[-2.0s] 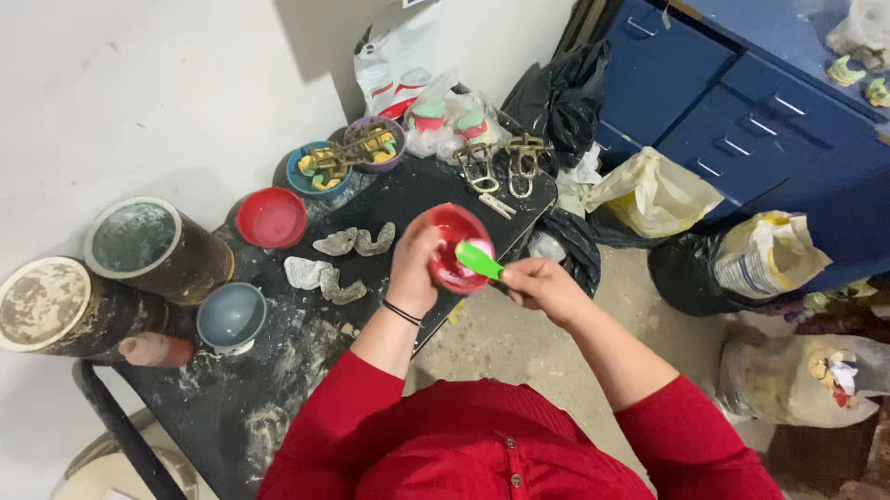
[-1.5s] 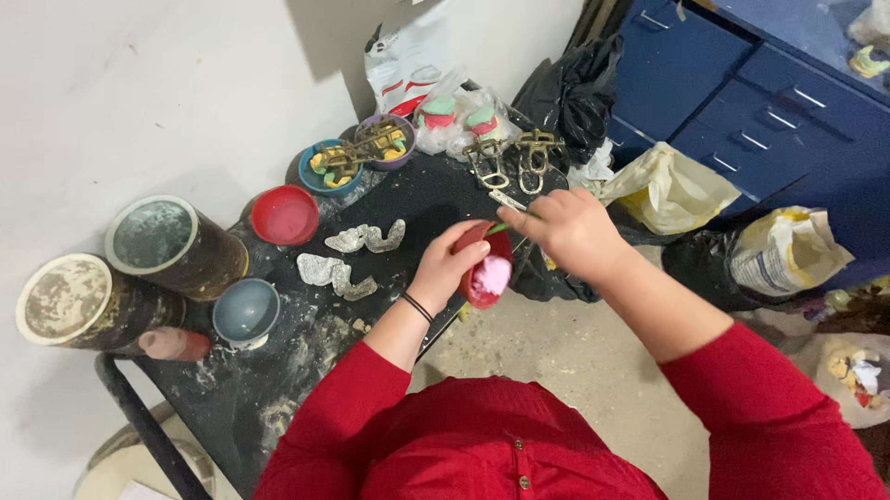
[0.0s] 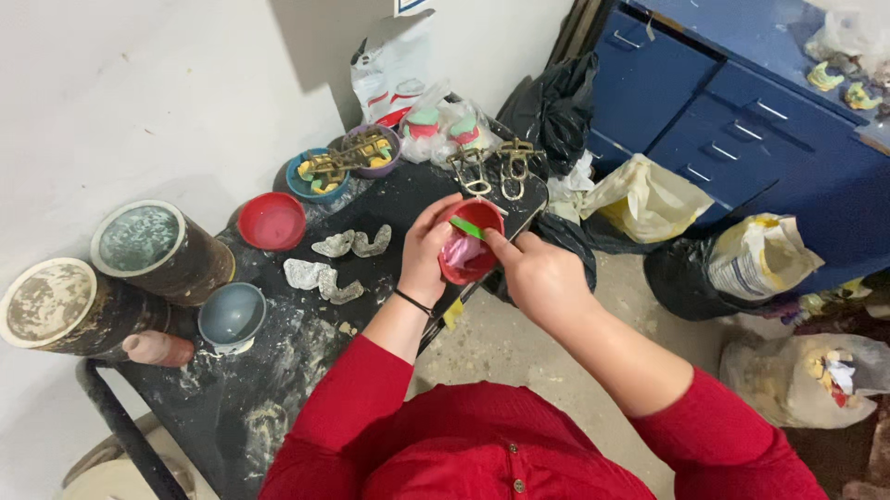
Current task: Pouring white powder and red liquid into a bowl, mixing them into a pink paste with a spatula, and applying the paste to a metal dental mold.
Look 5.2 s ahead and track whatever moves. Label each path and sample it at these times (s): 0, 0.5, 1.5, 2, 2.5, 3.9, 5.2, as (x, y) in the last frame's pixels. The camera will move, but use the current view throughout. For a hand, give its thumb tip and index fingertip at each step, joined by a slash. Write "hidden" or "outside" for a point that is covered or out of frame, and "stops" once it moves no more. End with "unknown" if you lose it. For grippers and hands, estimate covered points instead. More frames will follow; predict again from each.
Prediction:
red mixing bowl: (470, 242) (455, 237) (407, 222) (414, 262) stops
green spatula: (474, 232) (472, 226) (467, 273) (479, 262) (467, 252) (479, 243) (489, 259)
perforated metal dental tray: (332, 244) (332, 244) (332, 244) (332, 244) (332, 244) (436, 250) (432, 243)
left hand: (454, 222)/(460, 196) (444, 219)/(448, 193) (391, 229)/(400, 204) (410, 258)/(417, 238) (340, 268)/(338, 258) (455, 282)/(426, 209) (449, 282)/(422, 212)
right hand: (508, 256)/(493, 238) (508, 250)/(492, 233) (478, 283)/(461, 283) (483, 269)/(476, 272) (470, 257)/(463, 263) (453, 253)/(461, 255) (510, 278)/(496, 252)

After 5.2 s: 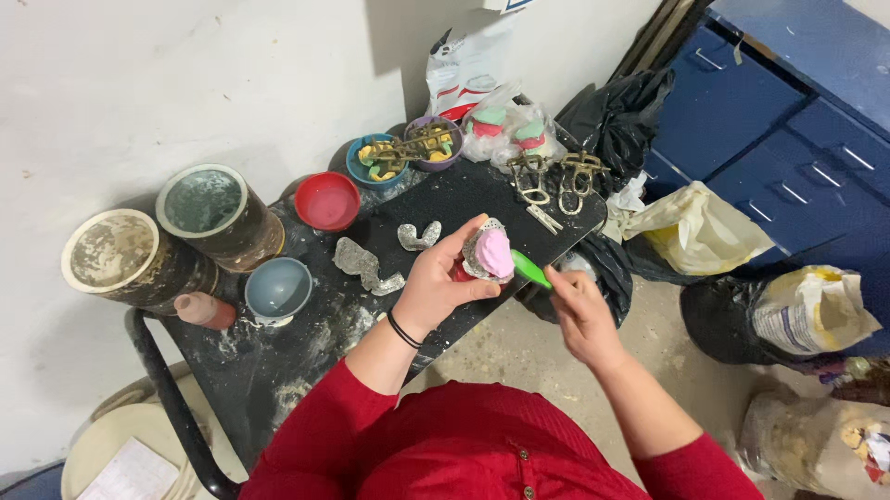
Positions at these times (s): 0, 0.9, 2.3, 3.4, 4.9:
green spatula: (540, 276) (555, 269) (539, 270) (533, 277) (518, 285)
perforated metal dental tray: (488, 253) (507, 282) (498, 260) (493, 254) (474, 246)
left hand: (501, 296)/(482, 219) (514, 329)/(505, 237) (520, 304)/(500, 221) (517, 285)/(492, 207) (497, 276)/(486, 217)
right hand: (559, 299)/(549, 271) (581, 278)/(567, 259) (575, 290)/(557, 263) (562, 313)/(549, 277) (542, 310)/(534, 280)

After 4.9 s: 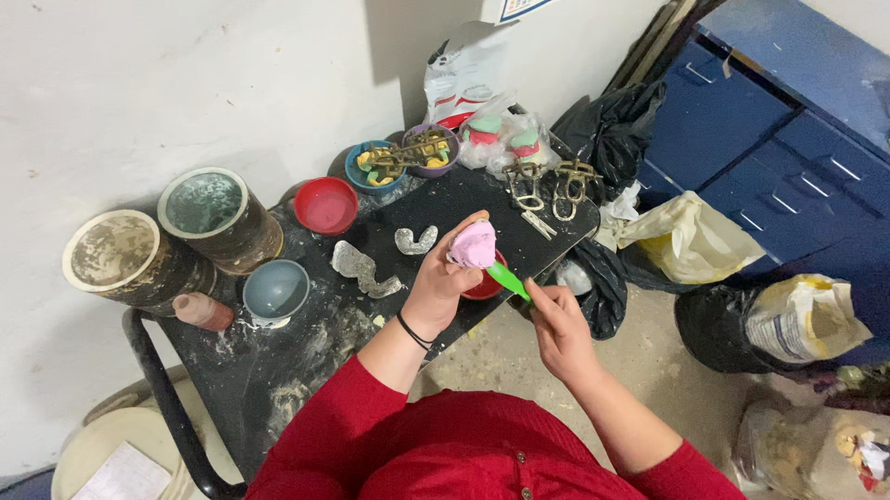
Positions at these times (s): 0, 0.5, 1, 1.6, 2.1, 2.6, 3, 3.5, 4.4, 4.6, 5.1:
green spatula: (515, 286) (506, 251) (507, 270) (478, 270) stops
perforated metal dental tray: (471, 247) (475, 241) (477, 246) (425, 263) (416, 283) (424, 285) (426, 298) stops
articulator half with green and yellow upper cast: (430, 150) (430, 150) (430, 150) (430, 150) (430, 150) (424, 150) (428, 143) (435, 132) (477, 177) (482, 183) (479, 186)
articulator half with green and yellow lower cast: hidden hidden hidden hidden hidden hidden hidden hidden (484, 186) (489, 193) (495, 210)
left hand: (494, 276)/(484, 219) (490, 264)/(483, 211) (502, 272)/(478, 218) (451, 301)/(426, 227) (445, 314)/(409, 251) (456, 307)/(409, 257) (447, 327)/(418, 275) (446, 325)/(421, 278) (495, 201)/(484, 144) (499, 202)/(492, 157) (498, 197)/(483, 183)
right hand: (537, 311)/(530, 282) (512, 299)/(520, 257) (508, 306)/(514, 269) (509, 287)/(487, 264) (504, 173)/(496, 164) (428, 139)/(427, 134) (431, 124)/(433, 123) (446, 112)/(449, 113) (504, 151)/(502, 159) (520, 150)/(504, 167) (520, 174)/(500, 188)

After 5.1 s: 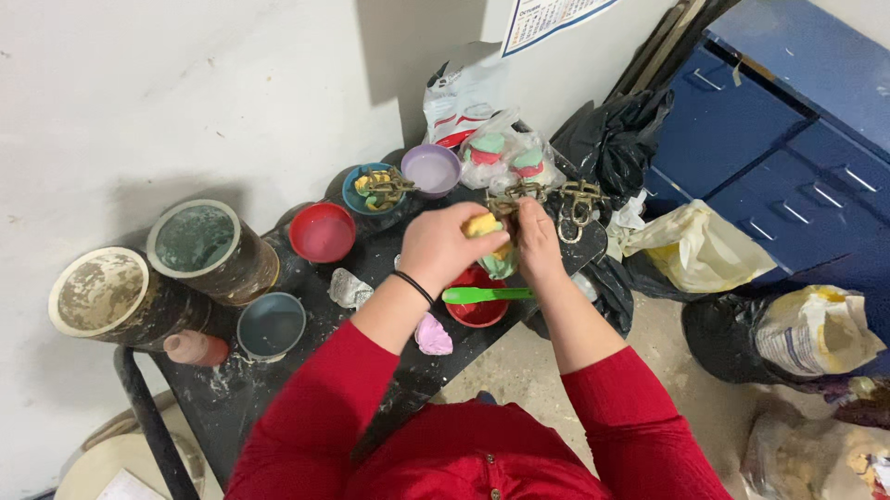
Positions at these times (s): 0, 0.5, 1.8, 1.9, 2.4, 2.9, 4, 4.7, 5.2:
perforated metal dental tray: (432, 335) (432, 335) (432, 335) (432, 335) (434, 337) (428, 332) (514, 303) (503, 297) (504, 291)
articulator half with green and yellow upper cast: (483, 225) (424, 212) (498, 265) (513, 264) (507, 291) (504, 302) (537, 306) (525, 299) (523, 294)
articulator half with green and yellow lower cast: (501, 256) (500, 224) (509, 239) stops
left hand: (503, 233)/(487, 215) (433, 219)/(431, 200) (464, 238)/(460, 241) (454, 283)/(437, 268) (446, 364)/(424, 309) (443, 356)/(420, 303) (513, 341)/(541, 256) (505, 341)/(531, 253) (502, 338)/(528, 250)
right hand: (526, 201)/(504, 214) (494, 176)/(493, 192) (513, 274)/(502, 267) (532, 280)/(517, 270) (528, 303)/(516, 296) (520, 316)/(517, 305) (532, 326)/(553, 297) (522, 319)/(541, 290) (514, 315)/(536, 286)

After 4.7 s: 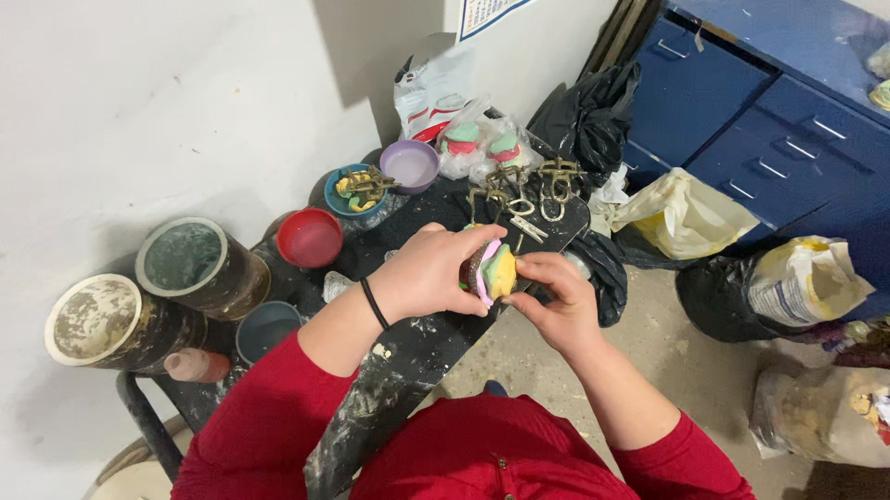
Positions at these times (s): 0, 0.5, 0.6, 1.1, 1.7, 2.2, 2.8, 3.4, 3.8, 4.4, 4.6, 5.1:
perforated metal dental tray: (478, 272) (479, 266) (481, 263) (486, 247) (487, 244) (485, 239) (492, 232) (535, 210) (536, 217) (497, 186) (512, 197) (531, 218)
articulator half with green and yellow upper cast: (501, 272) (498, 268) (500, 263) (503, 257) (498, 255) (494, 251) (494, 250) (531, 224) (521, 234) (496, 210) (510, 218) (521, 241)
left hand: (488, 316)/(504, 229) (485, 314)/(501, 227) (486, 308)/(503, 219) (518, 279)/(489, 224) (505, 272)/(486, 225) (499, 266)/(482, 223) (501, 262)/(485, 221) (519, 270)/(493, 197) (488, 234)/(480, 219) (483, 233)/(459, 235) (494, 235)/(472, 237) (487, 237)/(485, 237)
right hand: (504, 295)/(518, 264) (496, 292)/(514, 262) (497, 288)/(515, 256) (500, 275)/(521, 256) (497, 272)/(515, 255) (493, 268)/(510, 252) (495, 260)/(511, 247) (507, 232)/(545, 218) (499, 247)/(542, 227) (542, 316)/(599, 230) (524, 324)/(601, 223) (511, 323)/(617, 228)

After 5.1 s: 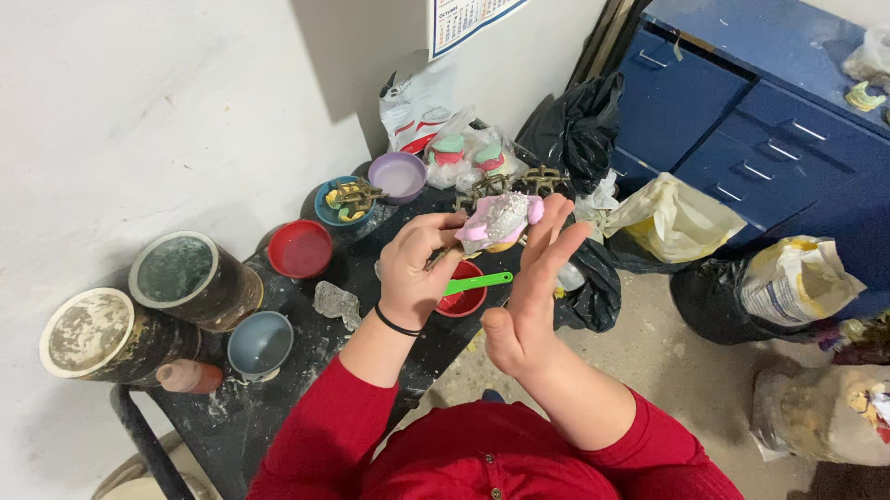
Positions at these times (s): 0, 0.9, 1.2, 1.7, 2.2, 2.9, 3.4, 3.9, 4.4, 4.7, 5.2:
perforated metal dental tray: (502, 218) (486, 207) (502, 212) (501, 195) (475, 179) (498, 203) (511, 248) (516, 264) (523, 284) (529, 287) (515, 267)
articulator half with green and yellow upper cast: (498, 242) (486, 229) (501, 233) (487, 225) (468, 209) (484, 223) (491, 257) (497, 267) (498, 277) (502, 283) (483, 268)
left hand: (466, 239)/(463, 239) (462, 241)/(444, 240) (463, 245)/(454, 238) (450, 234)/(462, 228) (436, 219)/(448, 214) (484, 256)/(477, 262) (485, 285)/(473, 300) (493, 306)/(478, 311) (489, 306)/(478, 309) (495, 307)/(482, 309) (472, 279)/(470, 285)
right hand: (484, 318)/(582, 224) (529, 292)/(609, 206) (526, 301)/(610, 220) (445, 298)/(527, 234) (530, 265)/(571, 218) (559, 289)/(578, 270) (572, 306)/(558, 273) (541, 333)/(514, 297) (561, 299)/(519, 261) (584, 222)/(533, 199) (610, 235)/(563, 181)

